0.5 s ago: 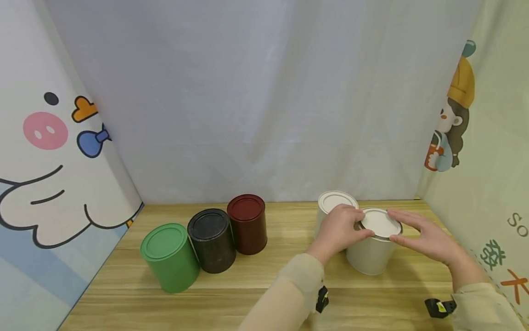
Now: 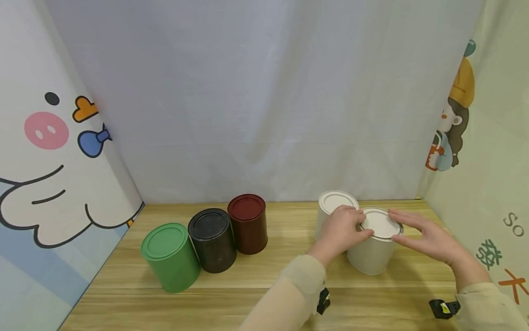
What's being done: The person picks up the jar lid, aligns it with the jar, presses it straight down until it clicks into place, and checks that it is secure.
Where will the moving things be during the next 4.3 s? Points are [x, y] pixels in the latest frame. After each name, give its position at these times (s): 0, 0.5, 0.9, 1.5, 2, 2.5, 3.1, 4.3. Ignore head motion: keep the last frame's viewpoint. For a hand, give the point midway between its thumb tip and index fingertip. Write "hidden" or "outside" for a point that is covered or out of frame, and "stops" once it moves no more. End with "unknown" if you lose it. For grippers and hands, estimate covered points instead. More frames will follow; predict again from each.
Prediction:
left hand: [360, 224] [359, 225] [361, 230] stops
right hand: [380, 222] [378, 222] [376, 224] [375, 224] [373, 224] [373, 224] [372, 224] [368, 227]

